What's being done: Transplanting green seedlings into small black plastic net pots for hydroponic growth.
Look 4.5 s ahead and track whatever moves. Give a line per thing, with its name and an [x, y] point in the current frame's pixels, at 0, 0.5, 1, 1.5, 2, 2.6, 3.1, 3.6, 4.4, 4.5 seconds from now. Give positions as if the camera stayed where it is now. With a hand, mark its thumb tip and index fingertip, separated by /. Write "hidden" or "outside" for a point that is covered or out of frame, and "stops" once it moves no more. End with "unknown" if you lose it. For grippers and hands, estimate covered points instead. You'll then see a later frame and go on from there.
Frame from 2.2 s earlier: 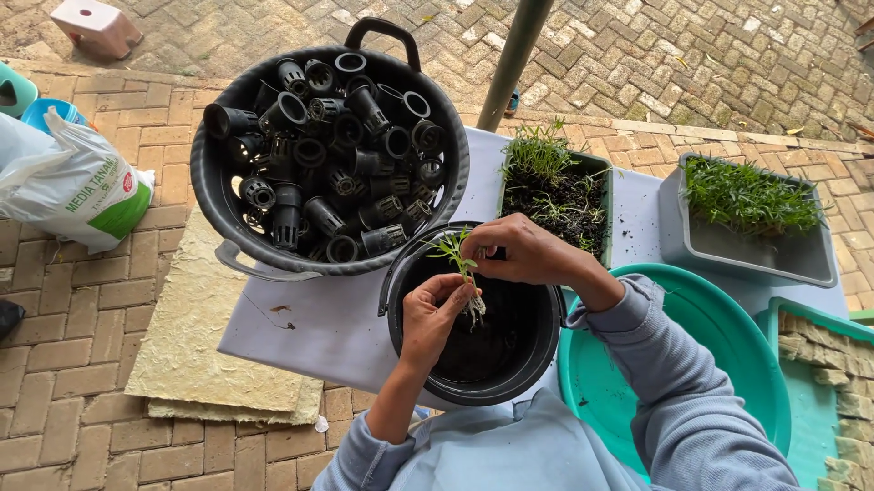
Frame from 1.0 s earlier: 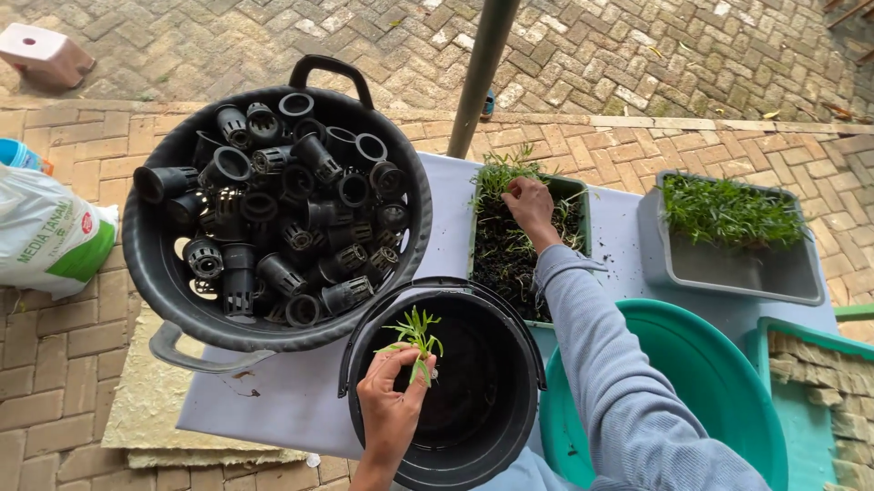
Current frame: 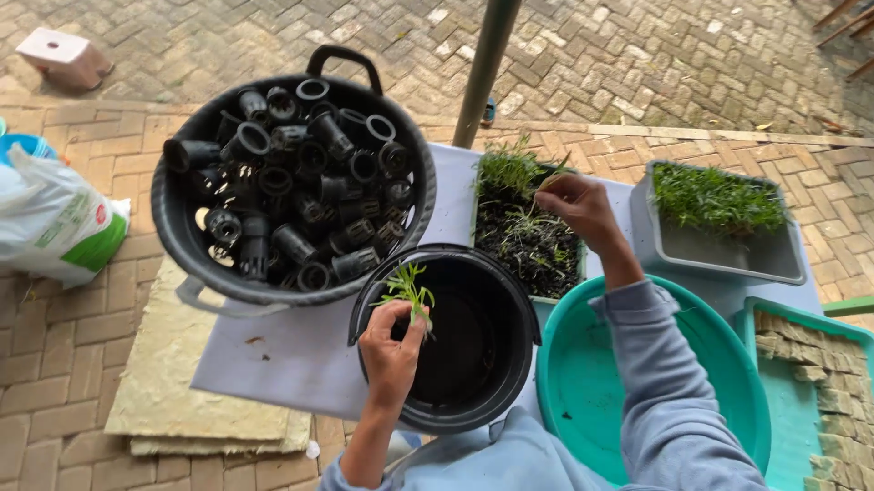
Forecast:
right hand: [540, 201]/[539, 194] [443, 323]/[445, 317] [437, 304]/[434, 296] [420, 307]/[422, 297] [417, 305]/[418, 296] [522, 165]/[522, 164] [527, 187]/[530, 185] [523, 179]/[524, 179] [487, 259]/[481, 252] [448, 318]/[441, 313]

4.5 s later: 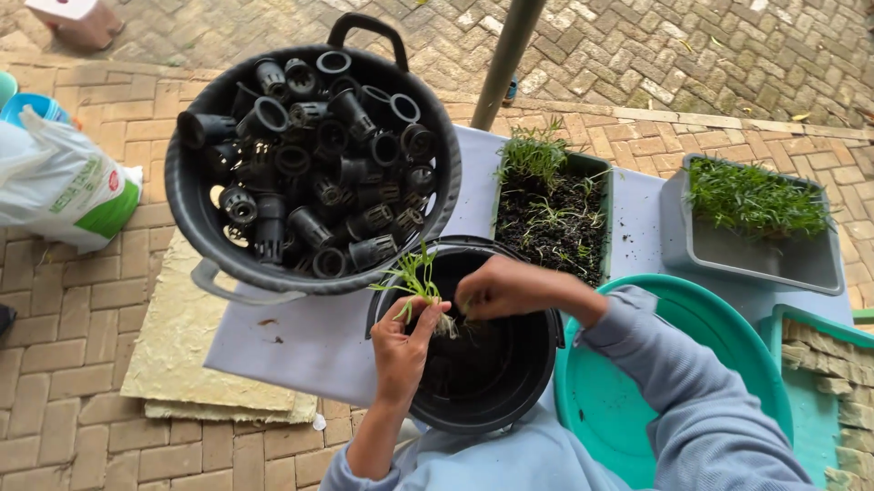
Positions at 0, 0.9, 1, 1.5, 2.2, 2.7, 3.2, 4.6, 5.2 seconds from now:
bunch of green seedlings: [421, 285] [426, 294] [425, 293] [428, 292] [429, 287] [429, 286] [430, 288] [429, 284] [511, 274]
left hand: [437, 306]/[440, 304] [440, 313]/[444, 313] [438, 313]/[440, 312] [444, 317]/[446, 307] [443, 309]/[442, 304] [442, 308]/[440, 303] [442, 311]/[441, 305] [443, 309]/[442, 304] [519, 306]/[514, 297]
right hand: [469, 316]/[463, 309] [457, 313]/[455, 303] [455, 314]/[453, 307] [441, 307]/[438, 293] [534, 182]/[543, 181] [544, 172]/[551, 174] [570, 164]/[569, 165] [561, 225]/[552, 225] [537, 270]/[530, 264]

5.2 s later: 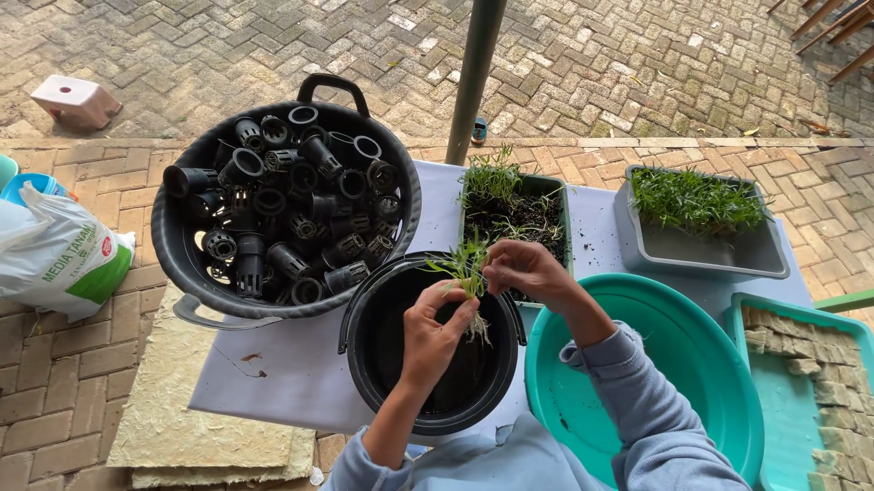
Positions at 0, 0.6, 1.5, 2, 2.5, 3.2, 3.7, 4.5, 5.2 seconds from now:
bunch of green seedlings: [467, 276] [436, 290] [342, 295] [418, 290] [593, 327] [639, 330] [672, 340] [663, 333] [646, 332]
left hand: [475, 303]/[471, 296] [447, 315]/[448, 310] [363, 318]/[361, 308] [430, 314]/[429, 308] [594, 358]/[591, 356] [590, 395]/[606, 358] [662, 368]/[661, 356] [670, 366]/[664, 363] [648, 361]/[647, 359]
right hand: [492, 271]/[487, 266] [517, 255]/[516, 241] [414, 320]/[413, 314] [477, 306]/[474, 297] [605, 353]/[595, 336] [637, 347]/[639, 338] [669, 358]/[661, 347] [674, 373]/[668, 363] [673, 387]/[679, 358]

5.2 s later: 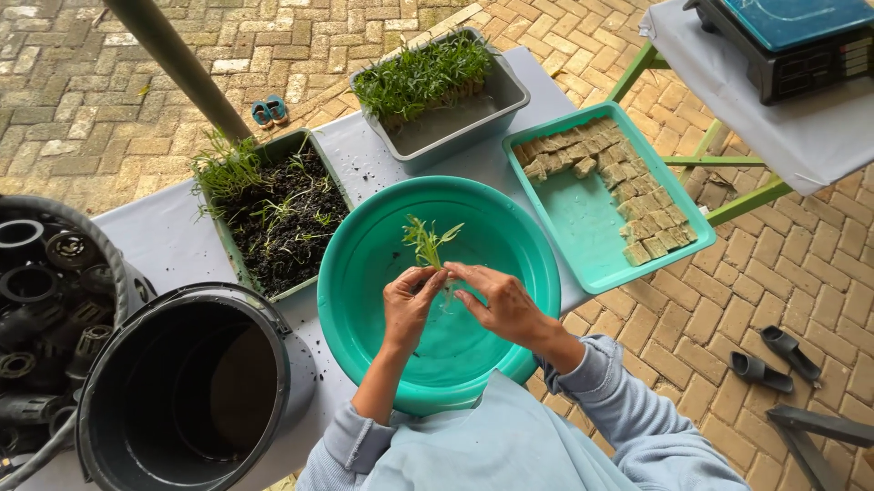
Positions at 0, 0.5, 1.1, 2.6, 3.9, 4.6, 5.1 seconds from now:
bunch of green seedlings: [430, 250] [401, 255] stops
tan rockwool cube: [636, 254] [621, 256] [443, 261] [415, 262] [401, 269] [413, 269] [413, 269]
left hand: [443, 275]/[445, 273] [418, 276]/[417, 277] [414, 273]/[408, 274] [406, 275]/[399, 274] [407, 278]/[401, 276] [412, 282]/[410, 276] [414, 281]/[410, 272]
right hand: [460, 290]/[450, 262] [611, 258]/[633, 247] [447, 276]/[439, 249] [416, 274]/[408, 261] [414, 282]/[404, 261] [426, 257]/[414, 258] [423, 267]/[416, 249]

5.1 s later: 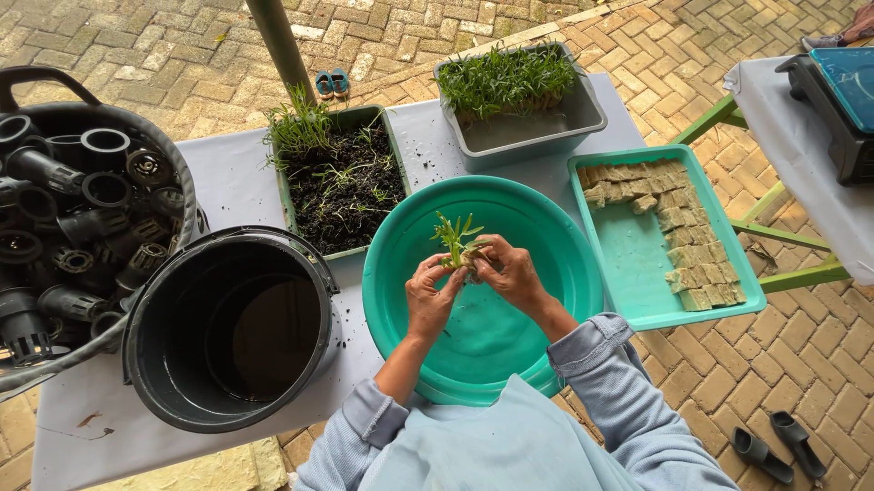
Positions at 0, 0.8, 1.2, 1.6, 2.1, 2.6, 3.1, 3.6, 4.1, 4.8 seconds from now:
bunch of green seedlings: [455, 241] [429, 240] [423, 240] [431, 241] [449, 262] [485, 259] [492, 262] [506, 243] [483, 116] [487, 119]
tan rockwool cube: [472, 259] [463, 266] [456, 268] [452, 266] [459, 273] [478, 272] [480, 276] [484, 248] hidden hidden
left hand: [466, 272]/[463, 262] [453, 264]/[457, 258] [445, 260]/[444, 258] [449, 265]/[450, 259] [460, 273]/[451, 243] [476, 281]/[468, 268] [471, 283]/[467, 272] [469, 284]/[449, 258] [428, 303]/[428, 288] [437, 309]/[437, 298]
right hand: [476, 261]/[474, 242] [469, 271]/[475, 254] [472, 264]/[462, 251] [466, 270]/[460, 259] [469, 273]/[469, 250] [481, 270]/[473, 261] [476, 279]/[471, 267] [479, 261]/[477, 249] [477, 138]/[483, 134] [487, 139]/[482, 131]

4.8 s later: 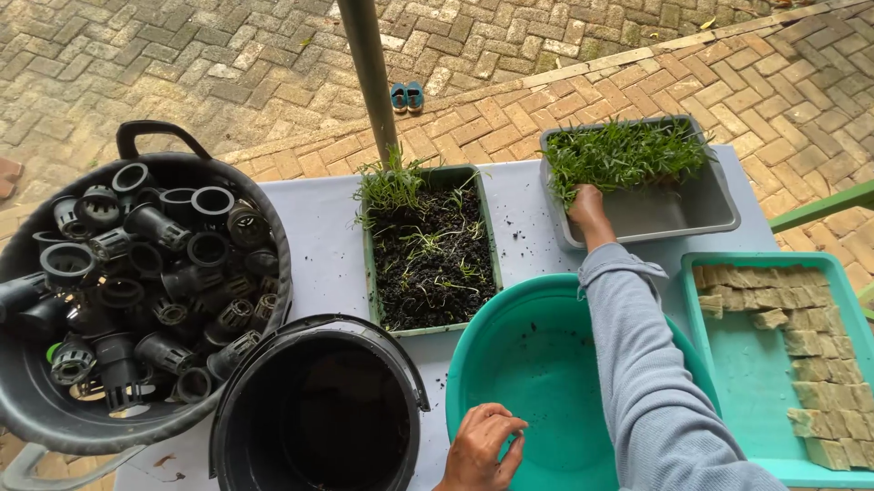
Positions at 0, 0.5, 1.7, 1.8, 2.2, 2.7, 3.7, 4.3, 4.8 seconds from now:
tan rockwool cube: [712, 306] [712, 306] [712, 306] [714, 302] [724, 299] [511, 370] [499, 375] [491, 391] [528, 405]
left hand: [519, 439]/[521, 429] [535, 469]/[538, 459] [358, 415]/[364, 412] [365, 413]/[369, 409] [358, 415]/[361, 409] [371, 419]/[372, 412] [378, 425]/[380, 419] [378, 433]/[379, 425] [389, 439]/[391, 433]
right hand: [573, 199]/[568, 189] [585, 211]/[580, 197] [723, 305]/[724, 283] [717, 313]/[710, 283] [730, 295]/[738, 286] [519, 356]/[514, 339] [504, 361]/[499, 353] [501, 381]/[497, 370] [544, 391]/[539, 376]

